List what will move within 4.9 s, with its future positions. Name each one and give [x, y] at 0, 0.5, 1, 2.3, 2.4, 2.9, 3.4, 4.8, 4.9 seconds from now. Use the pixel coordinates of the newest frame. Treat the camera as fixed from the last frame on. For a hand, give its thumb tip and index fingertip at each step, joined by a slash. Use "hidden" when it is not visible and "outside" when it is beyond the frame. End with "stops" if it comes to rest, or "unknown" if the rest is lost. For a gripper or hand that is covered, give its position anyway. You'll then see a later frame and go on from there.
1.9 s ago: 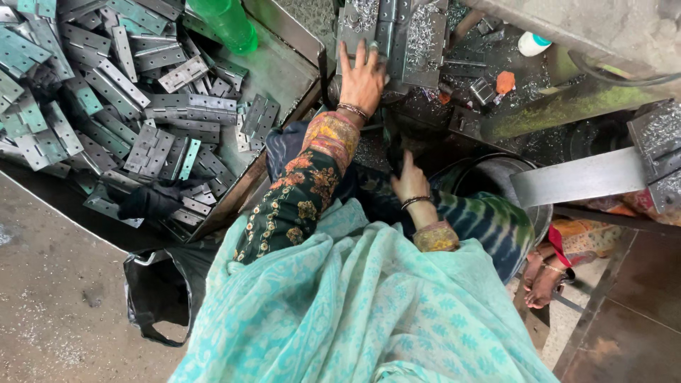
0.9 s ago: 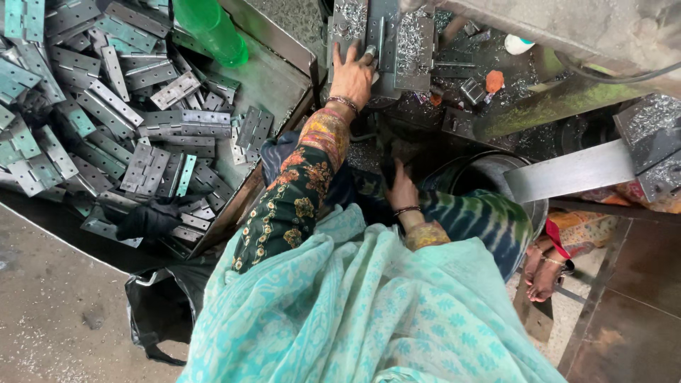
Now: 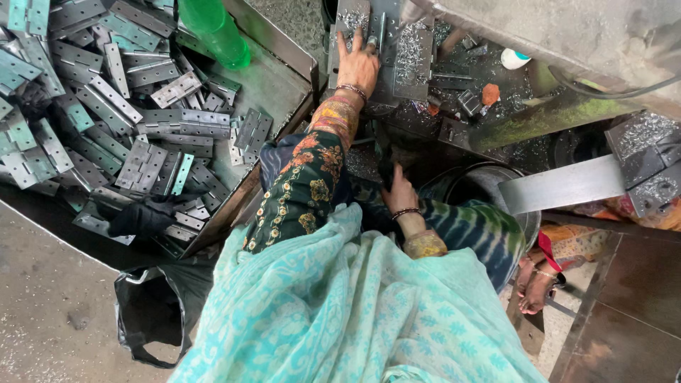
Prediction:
steel butt hinge: [382, 34] [390, 21] [380, 73] [379, 82] [378, 79] [376, 62] [377, 54] [381, 52] [380, 46]
left hand: [372, 63]/[369, 64] [378, 49]/[381, 42] [371, 109]/[365, 99] [371, 88]/[367, 69] [373, 98]/[369, 82] [370, 88]/[365, 80] [374, 83]/[367, 71] [368, 80]/[374, 62] [369, 79]/[373, 64]
right hand: [382, 187]/[399, 158] [381, 189]/[396, 164] [390, 182]/[403, 154] [387, 108]/[379, 91] [385, 118]/[378, 95] [380, 187]/[396, 159] stops

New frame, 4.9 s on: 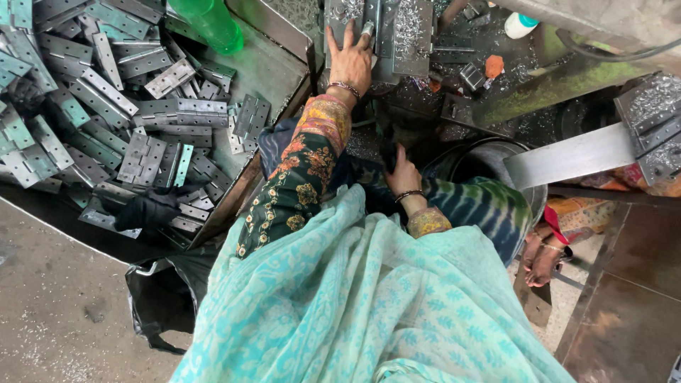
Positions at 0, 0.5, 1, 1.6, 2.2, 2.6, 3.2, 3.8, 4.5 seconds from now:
steel butt hinge: [378, 27] [378, 37] [380, 32] [378, 19] [381, 12] [379, 10] outside [381, 6] [381, 6]
steel butt hinge: [251, 119] [251, 119] [251, 119] [251, 119] [251, 119] [251, 119] [251, 119] [239, 114] [379, 58]
left hand: [367, 62]/[371, 47] [367, 69]/[371, 53] [371, 70]/[369, 62] [370, 51]/[367, 46] [369, 48]/[370, 41] [370, 41]/[370, 32] [373, 34]/[371, 27] [252, 118]/[247, 107] [369, 80]/[379, 61]

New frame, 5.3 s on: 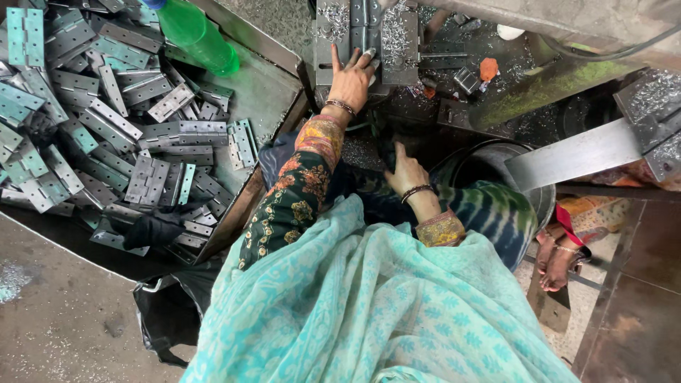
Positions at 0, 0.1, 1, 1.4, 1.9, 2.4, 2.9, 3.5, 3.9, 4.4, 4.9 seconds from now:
steel butt hinge: [365, 48] [365, 49] [363, 48] [363, 40] [365, 34] [361, 20] [370, 18] [363, 56] [365, 73] [397, 74] [368, 75]
cloth-wrapped machine lever handle: [388, 153] [386, 162] [383, 165] [387, 158] [388, 154] [383, 165] [389, 170] [386, 150] [386, 148] hidden hidden
left hand: [370, 78]/[374, 70] [366, 78]/[373, 69] [357, 80]/[371, 63] [362, 69]/[357, 65] [357, 61]/[358, 46] [354, 52]/[357, 37] [361, 42]/[361, 34] [364, 91]/[354, 78] [358, 102]/[358, 90] [370, 81]/[373, 73] [330, 66]/[318, 49]
right hand: [387, 174]/[400, 143] [386, 183]/[400, 149] [380, 179]/[393, 153] [385, 177]/[397, 147] [387, 175]/[400, 145] [380, 177]/[394, 149] [384, 181]/[399, 156] [387, 172]/[398, 140] [387, 171]/[399, 138] [417, 87]/[424, 78] [380, 99]/[373, 84]

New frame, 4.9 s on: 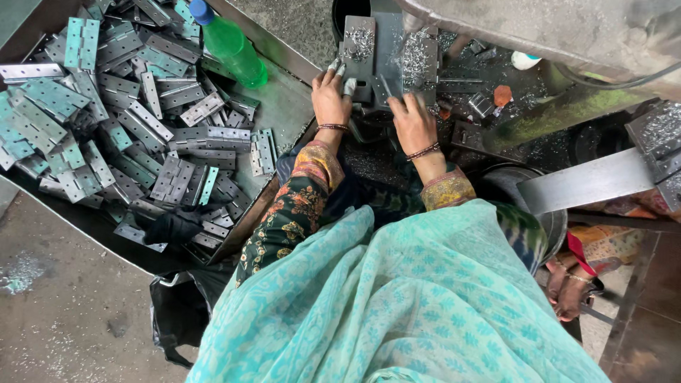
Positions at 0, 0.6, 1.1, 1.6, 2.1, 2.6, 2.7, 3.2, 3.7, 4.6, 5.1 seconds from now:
steel butt hinge: [388, 91] [383, 76] [383, 72] [382, 64] [383, 63] [386, 52] [386, 50] [381, 48] [385, 41] stops
steel butt hinge: [263, 152] [263, 152] [263, 152] [263, 152] [263, 152] [263, 152] [263, 152] [263, 152] [263, 152] [254, 142] [258, 141]
cloth-wrapped machine lever handle: hidden [400, 156] [399, 175] [398, 178] [393, 183] [402, 173] [398, 182] [397, 171] [398, 181] [403, 164] [403, 163]
left hand: [353, 82]/[343, 66] [379, 100]/[376, 96] [378, 98]/[376, 93] [375, 92]/[376, 85] [377, 92]/[378, 82] [372, 79]/[379, 64] [373, 75]/[381, 59] [371, 76]/[376, 64] [378, 74]/[380, 65] [266, 154]/[258, 139] [268, 152]/[266, 146]
right hand: [398, 115]/[392, 100] [397, 172]/[411, 145] [396, 194]/[412, 162] [393, 193]/[409, 164] [390, 195]/[406, 168] [399, 192]/[414, 163] [393, 196]/[410, 167] [396, 192]/[410, 165] [392, 195]/[407, 170] [399, 181]/[414, 153] [400, 182]/[414, 154]

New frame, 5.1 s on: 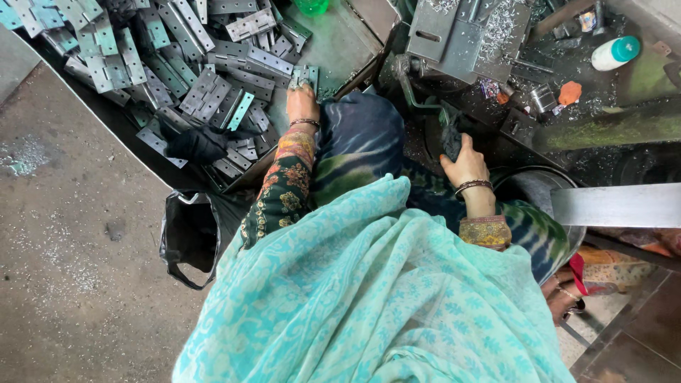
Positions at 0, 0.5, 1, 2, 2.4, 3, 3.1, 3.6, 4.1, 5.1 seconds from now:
steel butt hinge: [304, 82] [304, 56] [466, 45] [466, 32] [466, 31] [468, 19] [467, 16] outside [466, 15] [494, 77]
cloth-wrapped machine lever handle: [450, 140] [448, 144] [449, 142] [439, 154] [433, 162] [428, 166] [427, 165] [434, 162] [436, 151] hidden
left hand: [307, 98]/[306, 91] [296, 63]/[289, 46] [451, 69]/[450, 54] [443, 62]/[448, 47] [443, 56]/[444, 49] [440, 49]/[446, 41] [437, 50]/[443, 41] [460, 21]/[464, 8] [439, 49]/[440, 43] [461, 68]/[461, 62]
right hand: [442, 158]/[464, 134] [440, 160]/[461, 137] [443, 162]/[465, 134] [432, 171]/[456, 143] [421, 172]/[446, 151] [418, 174]/[443, 154] [416, 177]/[439, 157] [426, 169]/[451, 149] [429, 170]/[451, 144] [487, 92]/[491, 82]

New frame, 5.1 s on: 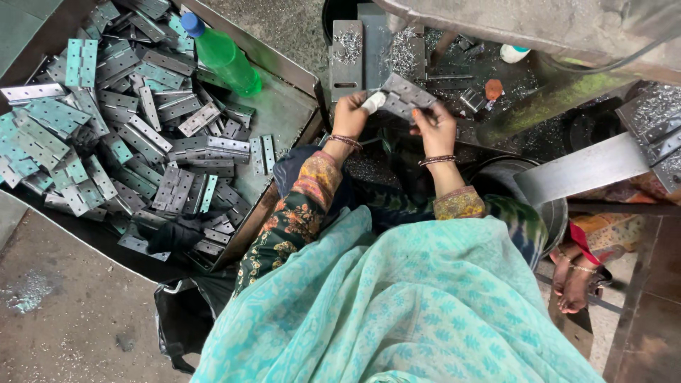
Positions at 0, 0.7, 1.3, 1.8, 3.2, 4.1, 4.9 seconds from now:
steel butt hinge: [406, 99] [371, 78] [374, 70] [373, 68] [372, 36] [379, 39] [379, 39]
steel butt hinge: [262, 154] [262, 154] [262, 154] [262, 154] [262, 154] [263, 147] [383, 87]
cloth-wrapped machine lever handle: hidden hidden [394, 177] [392, 185] [394, 178] [402, 166] [401, 164]
left hand: [385, 96]/[384, 92] [366, 107]/[366, 93] [367, 99]/[368, 90] [372, 93]/[371, 82] [370, 72]/[368, 64] [266, 156]/[252, 142] [368, 87]/[356, 59]
right hand: [416, 109]/[418, 99] [389, 124]/[383, 104] [390, 191]/[404, 165] [388, 197]/[403, 170] [391, 193]/[404, 165] [398, 182]/[411, 154] [402, 184]/[415, 152]

